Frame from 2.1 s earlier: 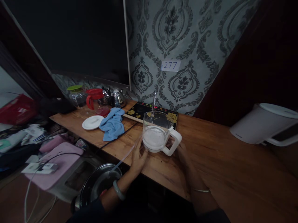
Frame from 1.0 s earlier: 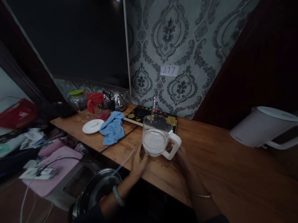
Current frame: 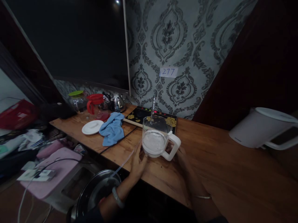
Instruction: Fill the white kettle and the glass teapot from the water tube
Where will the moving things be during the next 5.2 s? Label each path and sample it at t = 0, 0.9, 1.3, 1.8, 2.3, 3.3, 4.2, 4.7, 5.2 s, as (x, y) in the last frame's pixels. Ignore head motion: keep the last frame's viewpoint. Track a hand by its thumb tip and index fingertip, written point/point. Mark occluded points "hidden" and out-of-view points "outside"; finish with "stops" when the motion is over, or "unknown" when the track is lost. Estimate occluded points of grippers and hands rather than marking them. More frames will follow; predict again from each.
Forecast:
right hand: (169, 146)/(166, 145) (169, 146)/(167, 146) (169, 146)/(167, 146) (169, 146)/(168, 149) (169, 145)/(167, 149) (169, 145)/(168, 149) (170, 146)/(168, 150) (169, 146)/(167, 148) unknown

